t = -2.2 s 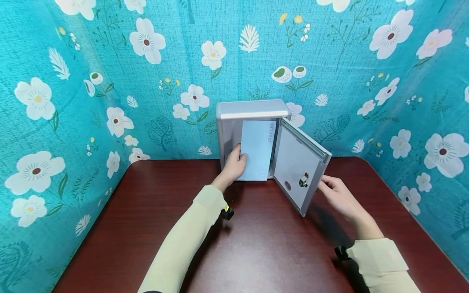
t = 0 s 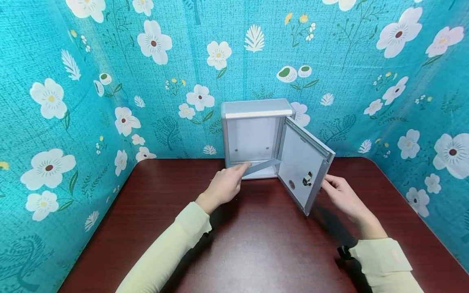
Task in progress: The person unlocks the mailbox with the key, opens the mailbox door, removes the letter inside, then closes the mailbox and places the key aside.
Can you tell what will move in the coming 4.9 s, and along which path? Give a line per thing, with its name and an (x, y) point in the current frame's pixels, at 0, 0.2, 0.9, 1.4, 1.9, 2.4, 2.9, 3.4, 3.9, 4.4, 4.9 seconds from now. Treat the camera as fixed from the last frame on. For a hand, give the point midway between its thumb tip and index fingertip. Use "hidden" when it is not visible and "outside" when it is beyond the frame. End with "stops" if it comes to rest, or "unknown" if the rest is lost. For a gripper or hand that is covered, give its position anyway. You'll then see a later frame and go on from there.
light blue envelope: (253, 168) (253, 170) (254, 179) (254, 184) (253, 190) (254, 194) (253, 195) (253, 198) stops
left hand: (250, 170) (250, 173) (253, 182) (253, 189) (255, 196) (257, 201) stops

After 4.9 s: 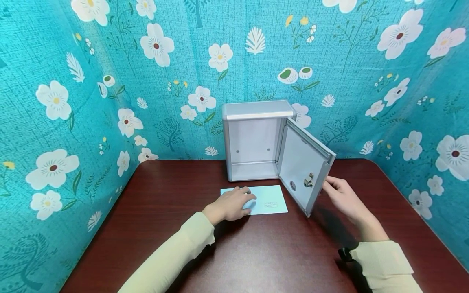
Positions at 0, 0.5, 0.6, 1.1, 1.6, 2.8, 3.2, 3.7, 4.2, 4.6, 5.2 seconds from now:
left hand: (258, 205) (258, 186) (257, 178) (249, 135) (247, 103) (239, 101) stops
right hand: (319, 177) (319, 177) (319, 177) (318, 177) (318, 177) (319, 177) (318, 176) (317, 177) (315, 178) (312, 178) (308, 181)

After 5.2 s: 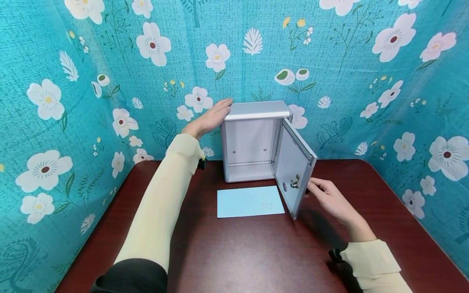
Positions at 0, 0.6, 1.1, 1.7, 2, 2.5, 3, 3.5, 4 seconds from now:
silver mailbox door: (294, 168) (290, 168) (284, 168) (276, 167) (273, 166) (270, 166) (268, 165) (265, 164) (262, 161)
small keys with black heads: (307, 192) (301, 192) (291, 191) (278, 191) (273, 190) (269, 189) (266, 187) (261, 185) (253, 181)
right hand: (305, 181) (300, 185) (292, 187) (279, 189) (274, 188) (271, 188) (266, 186) (260, 184) (254, 180)

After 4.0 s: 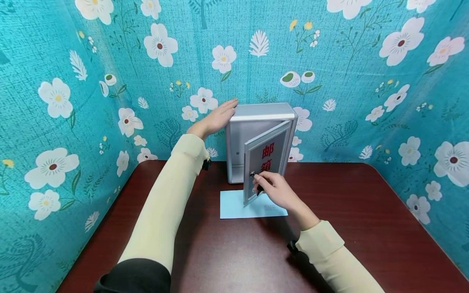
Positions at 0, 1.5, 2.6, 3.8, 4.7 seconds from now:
silver mailbox door: (267, 163) (261, 157) (260, 154) stops
small keys with black heads: (257, 182) (246, 173) (243, 168) (240, 162) (241, 162)
right hand: (258, 181) (248, 172) (244, 166) (242, 162) (242, 162)

